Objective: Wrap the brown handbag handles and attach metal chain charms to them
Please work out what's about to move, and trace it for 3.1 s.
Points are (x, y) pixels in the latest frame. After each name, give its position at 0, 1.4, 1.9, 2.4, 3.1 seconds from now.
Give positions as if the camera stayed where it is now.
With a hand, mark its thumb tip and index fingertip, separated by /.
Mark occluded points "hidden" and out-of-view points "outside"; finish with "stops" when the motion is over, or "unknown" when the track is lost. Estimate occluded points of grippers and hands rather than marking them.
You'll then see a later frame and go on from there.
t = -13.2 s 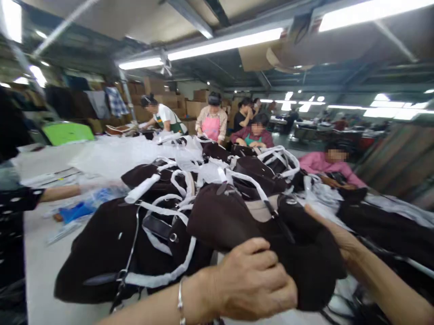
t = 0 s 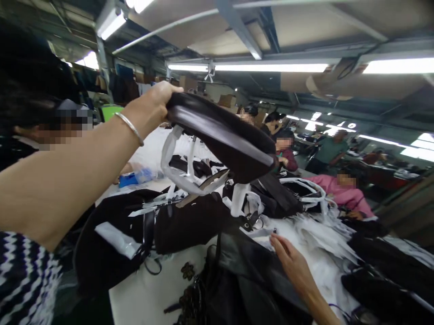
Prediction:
brown handbag with wrapped handles: (220, 140) (193, 225) stops
brown handbag with wrapped handles: hidden (194, 165) (192, 165) (195, 161) (199, 136)
left hand: (187, 91)/(183, 96) (196, 166)/(197, 166) (195, 174)/(197, 165) (198, 163)/(199, 163) (204, 117)/(205, 116)
right hand: (274, 241)/(268, 239) (252, 212)/(254, 213) unknown

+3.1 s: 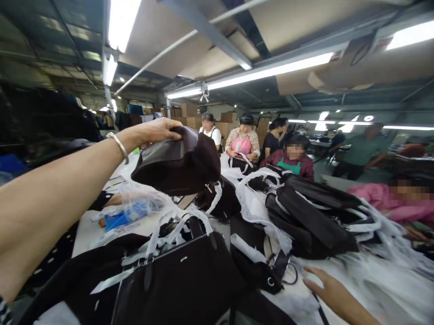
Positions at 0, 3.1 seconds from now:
brown handbag with wrapped handles: (178, 162) (191, 205)
left hand: (180, 138)/(183, 137) (179, 196)/(176, 196)
right hand: (305, 278)/(302, 268) (312, 203)/(313, 202)

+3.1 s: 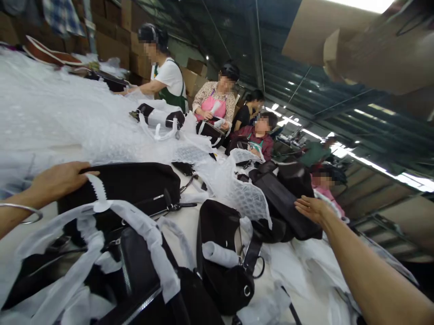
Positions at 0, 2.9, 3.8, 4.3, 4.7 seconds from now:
brown handbag with wrapped handles: (129, 188) outside hidden hidden hidden
right hand: (304, 199)/(305, 197) outside unknown

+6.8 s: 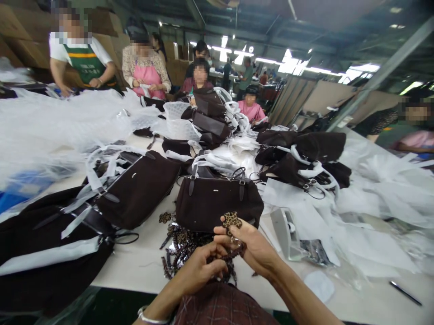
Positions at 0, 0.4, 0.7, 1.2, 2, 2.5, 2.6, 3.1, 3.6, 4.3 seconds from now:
metal chain charm with ring: (231, 231) (236, 222) (227, 219) (211, 233) (212, 227) (210, 224) (213, 226) (218, 220) (218, 216) (220, 223)
left hand: (224, 265)/(225, 262) (223, 249)/(226, 243) (217, 230)/(219, 239) (207, 227)/(210, 236) (210, 228)/(217, 228) (209, 223)/(212, 228) (210, 223)/(213, 228) (212, 226)/(215, 225) (218, 220)/(217, 219) (218, 221)/(222, 222)
right hand: (232, 223)/(226, 219) (232, 216)/(231, 206) (230, 213)/(229, 205) (224, 220)/(226, 204) (215, 229)/(214, 229) (213, 223)/(215, 219) (215, 220)/(215, 223) (223, 212)/(222, 218) stops

